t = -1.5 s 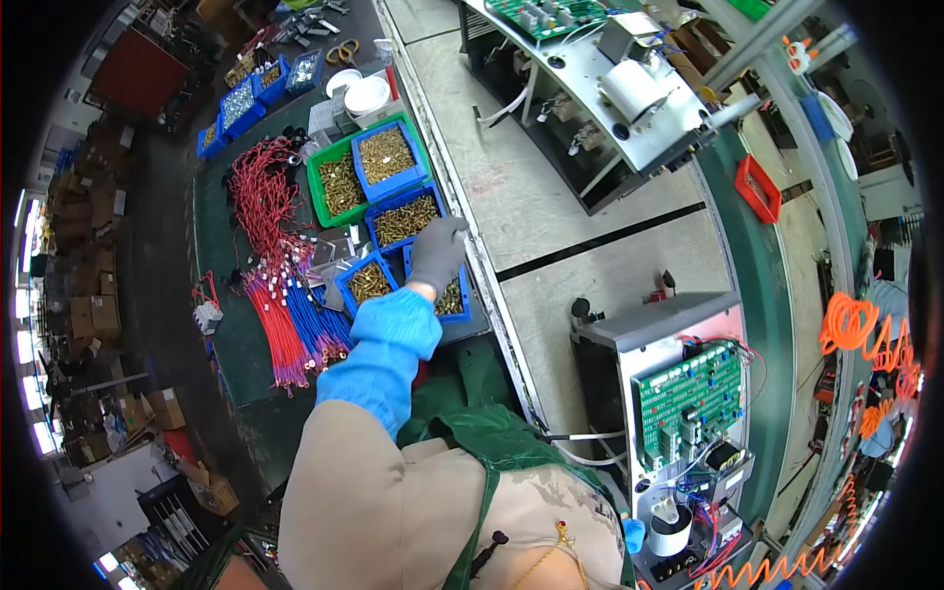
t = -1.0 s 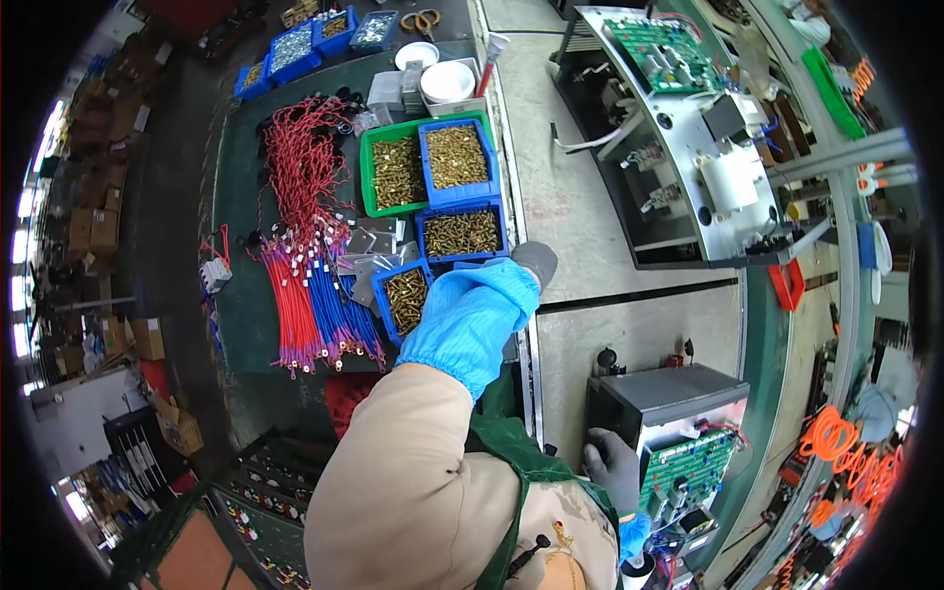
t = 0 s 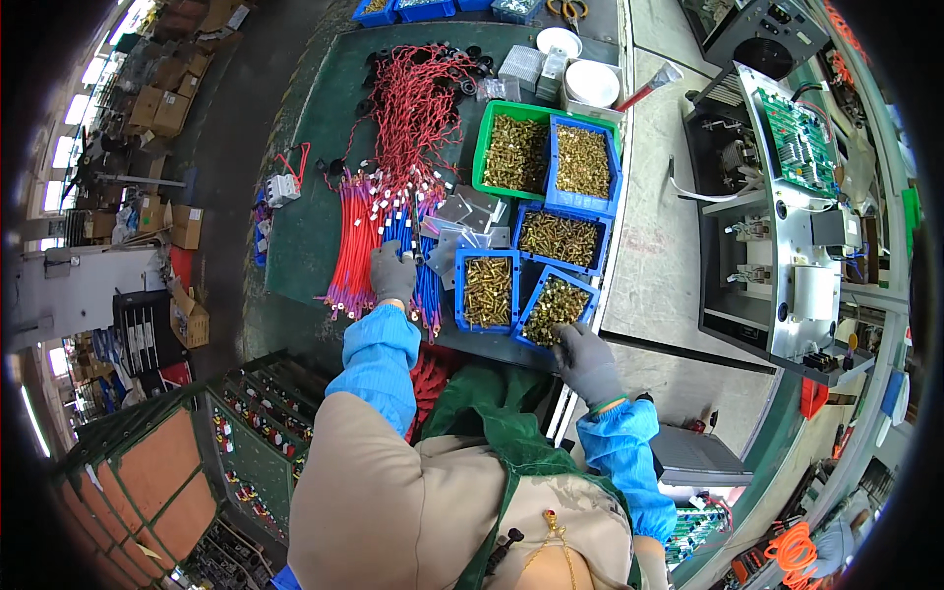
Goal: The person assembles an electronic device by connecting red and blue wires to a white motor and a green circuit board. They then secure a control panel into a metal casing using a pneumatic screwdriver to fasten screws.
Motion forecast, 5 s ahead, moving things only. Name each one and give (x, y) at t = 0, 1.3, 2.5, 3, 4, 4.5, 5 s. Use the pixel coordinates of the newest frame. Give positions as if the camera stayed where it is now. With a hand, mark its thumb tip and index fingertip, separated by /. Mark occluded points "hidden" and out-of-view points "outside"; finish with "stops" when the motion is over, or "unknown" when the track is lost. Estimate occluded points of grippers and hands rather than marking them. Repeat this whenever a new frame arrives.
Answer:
red wire with pink-sleeved ring terminals: hidden hidden (376, 219) (386, 195) (607, 570) (619, 588) (632, 584)
blue wire with pink-sleeved ring terminals: hidden (334, 234) (405, 232) (406, 240) (608, 572) (615, 589) (625, 588)
small brass bolt: hidden hidden (583, 349) (657, 433) outside outside hidden
left hand: (408, 253)/(396, 245) (349, 244)/(338, 241) (391, 213)/(383, 211) (402, 202)/(403, 199) (593, 563)/(616, 570) outside/(613, 583) (620, 589)/(619, 583)
right hand: (560, 348)/(559, 332) (550, 315)/(550, 311) (591, 354)/(590, 346) (662, 442)/(653, 428) outside outside (560, 575)/(568, 572)

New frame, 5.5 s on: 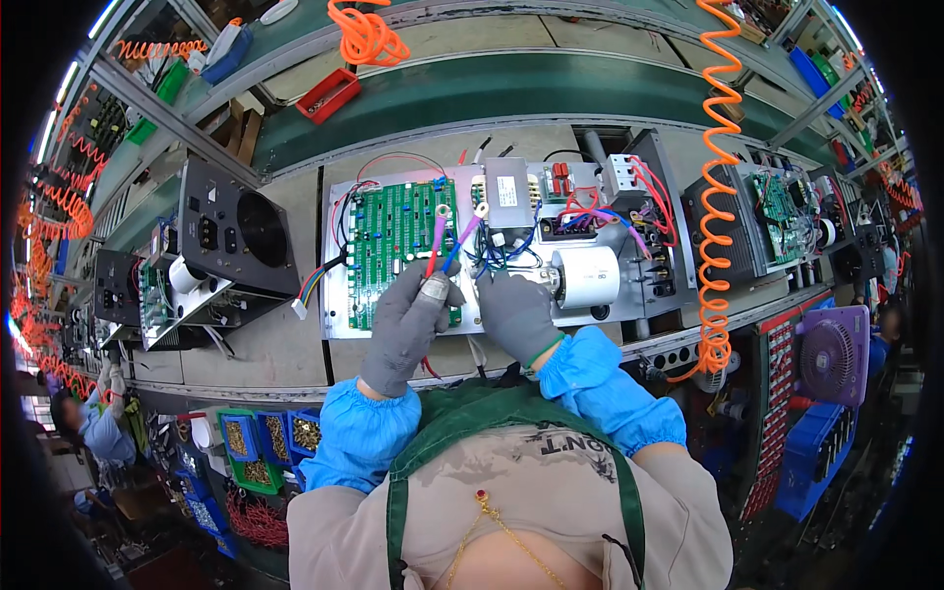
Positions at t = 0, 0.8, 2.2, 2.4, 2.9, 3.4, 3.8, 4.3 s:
red wire with pink-sleeved ring terminals: (432, 264) (554, 315) (625, 260) (620, 280) (622, 260) (616, 244) (605, 236) (606, 235)
blue wire with pink-sleeved ring terminals: (451, 260) hidden (617, 376) (617, 376) (597, 359) (575, 352) (572, 354) (580, 366)
small brass bolt: hidden hidden (660, 296) (646, 293) (625, 277) (606, 275) stops
left hand: (440, 277)/(455, 267) (545, 331)/(565, 303) (600, 257)/(626, 240) (601, 284)/(625, 270) (599, 258)/(616, 254) (614, 256)/(617, 239) (616, 251)/(601, 234) (609, 246)/(598, 230)
right hand: (491, 305)/(488, 282) (606, 293)/(619, 263) (660, 312)/(665, 292) (648, 313)/(652, 291) (627, 299)/(635, 275) (609, 293)/(615, 274) (602, 293)/(609, 273) (603, 290)/(607, 273)

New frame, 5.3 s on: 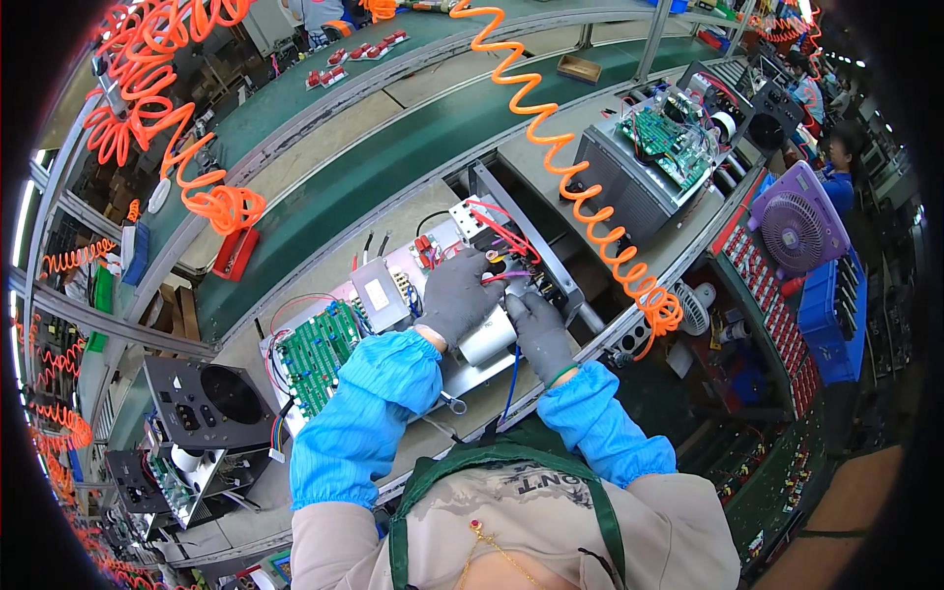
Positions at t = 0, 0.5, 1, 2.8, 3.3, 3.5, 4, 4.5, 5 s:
red wire with pink-sleeved ring terminals: (491, 279) (494, 278) (497, 279) (500, 275) (502, 275) (504, 274) (500, 273) (505, 276) (452, 269)
left hand: (506, 282)/(490, 273) (503, 285)/(492, 269) (505, 280)/(491, 270) (507, 281)/(495, 268) (508, 282)/(493, 270) (510, 282)/(493, 270) (505, 279)/(494, 266) (510, 290)/(500, 267) (444, 305)/(447, 260)
right hand: (510, 300)/(510, 308) (513, 305)/(507, 312) (518, 305)/(508, 309) (524, 298)/(514, 302) (522, 303)/(515, 305) (521, 301)/(515, 304) (519, 295)/(516, 305) (529, 311)/(530, 303) (512, 244)/(493, 230)

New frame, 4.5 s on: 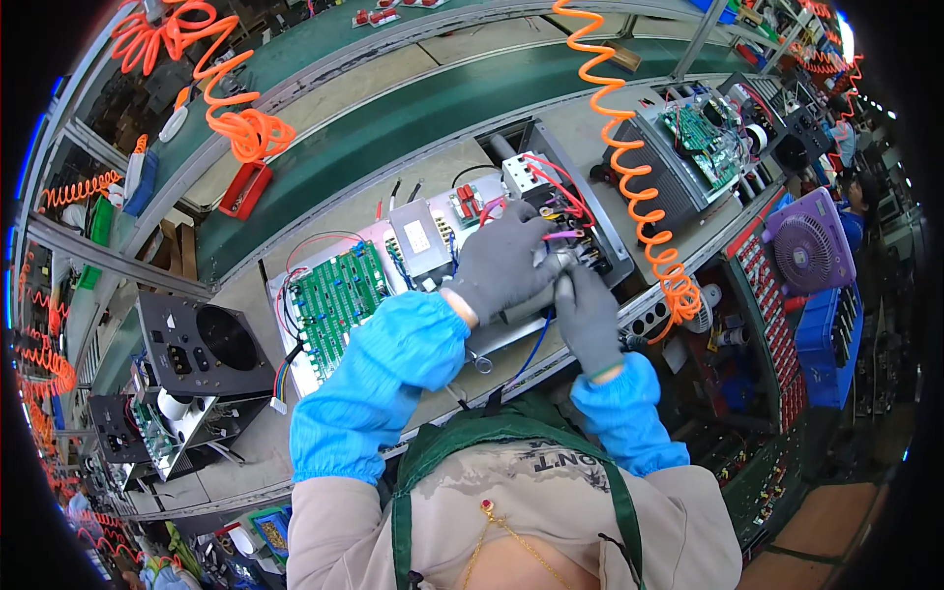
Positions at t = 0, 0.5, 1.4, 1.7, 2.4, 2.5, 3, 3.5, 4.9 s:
red wire with pink-sleeved ring terminals: (550, 236) (496, 223) (485, 288) (453, 318) (472, 246) (475, 263) (448, 301) (450, 296) (470, 304)
left hand: (555, 250)/(546, 226) (513, 249)/(517, 204) (492, 287)/(477, 259) (469, 305)/(461, 261) (407, 361)/(399, 321) (414, 365)/(407, 323) (451, 309)/(442, 284) (461, 310)/(452, 284) (479, 300)/(480, 302)
right hand: (565, 276)/(565, 269) (588, 198)/(564, 183) (504, 245)/(470, 227) (495, 268)/(475, 247) (505, 205)/(476, 211) (504, 235)/(481, 239) (476, 268)/(468, 264) (476, 269)/(469, 265) (495, 262)/(482, 274)

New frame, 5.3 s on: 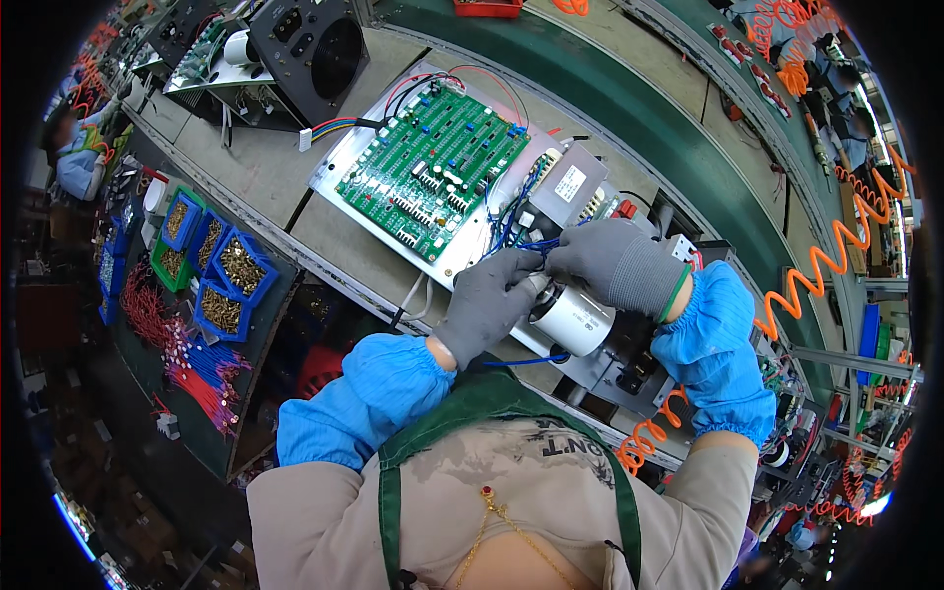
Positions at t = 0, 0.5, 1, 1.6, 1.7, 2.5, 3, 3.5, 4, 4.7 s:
red wire with pink-sleeved ring terminals: hidden hidden hidden (467, 336) (480, 327) (516, 302) (528, 298) (518, 294) (518, 294) (561, 259)
black pneumatic driver with orange coiled hose: hidden hidden hidden outside outside outside outside hidden (818, 58) (515, 244)
left hand: (538, 283)/(537, 264) (534, 287)/(538, 271) (534, 281)/(536, 279) (530, 278)/(534, 257) (546, 139)/(536, 107) outside outside outside (456, 93)/(495, 33) (516, 300)/(516, 278)
right hand: (578, 276)/(565, 269) (566, 278)/(558, 271) (569, 278)/(558, 273) (563, 279)/(557, 271) (564, 274)/(560, 263) (574, 255)/(566, 246) (581, 254)/(573, 245) (642, 104)/(654, 39) (636, 77)/(646, 36) (542, 230)/(537, 146)

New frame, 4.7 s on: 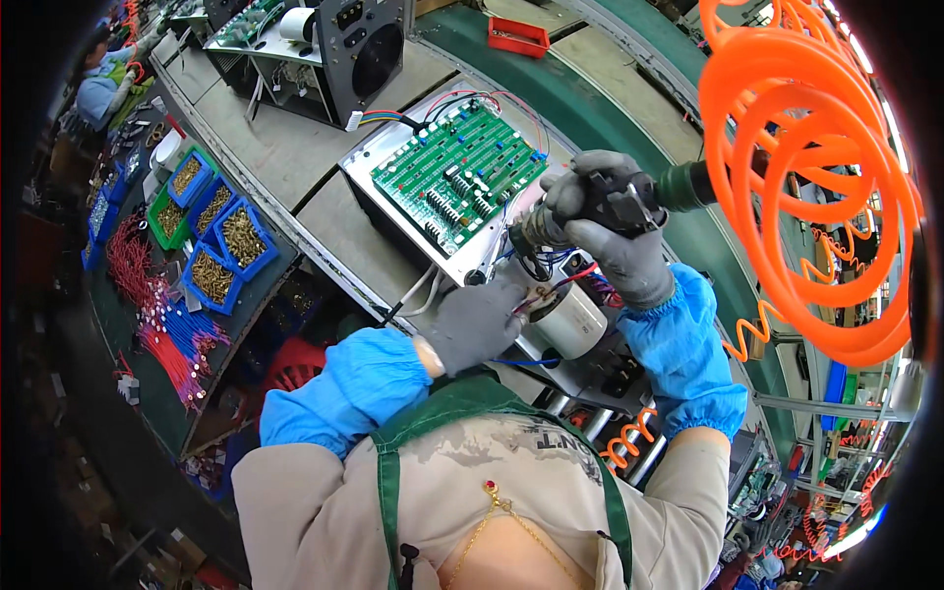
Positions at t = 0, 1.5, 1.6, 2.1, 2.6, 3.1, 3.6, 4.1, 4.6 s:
red wire with pink-sleeved ring terminals: (561, 283) (535, 302) (536, 302) (537, 303) (551, 284) stops
silver wrench: hidden hidden hidden hidden hidden hidden hidden (480, 267) (501, 292)
black pneumatic driver with orange coiled hose: (593, 208) (578, 205) (578, 201) (574, 199) (660, 152) (653, 13) hidden hidden hidden
left hand: (518, 312)/(520, 291) (520, 316)/(528, 300) (520, 316)/(528, 300) (520, 313)/(526, 298) (555, 173)/(587, 136) (572, 60)/(599, 25) (468, 187)/(485, 174) (456, 314)/(478, 302) (481, 259)/(495, 263)
right hand: (571, 235)/(576, 164) (518, 206)/(525, 173) (518, 203)/(525, 171) (524, 206)/(528, 173) (753, 202)/(695, 151) (666, 67)/(663, 50) (671, 102)/(669, 86) (611, 350)/(609, 315) (526, 365)/(524, 325)

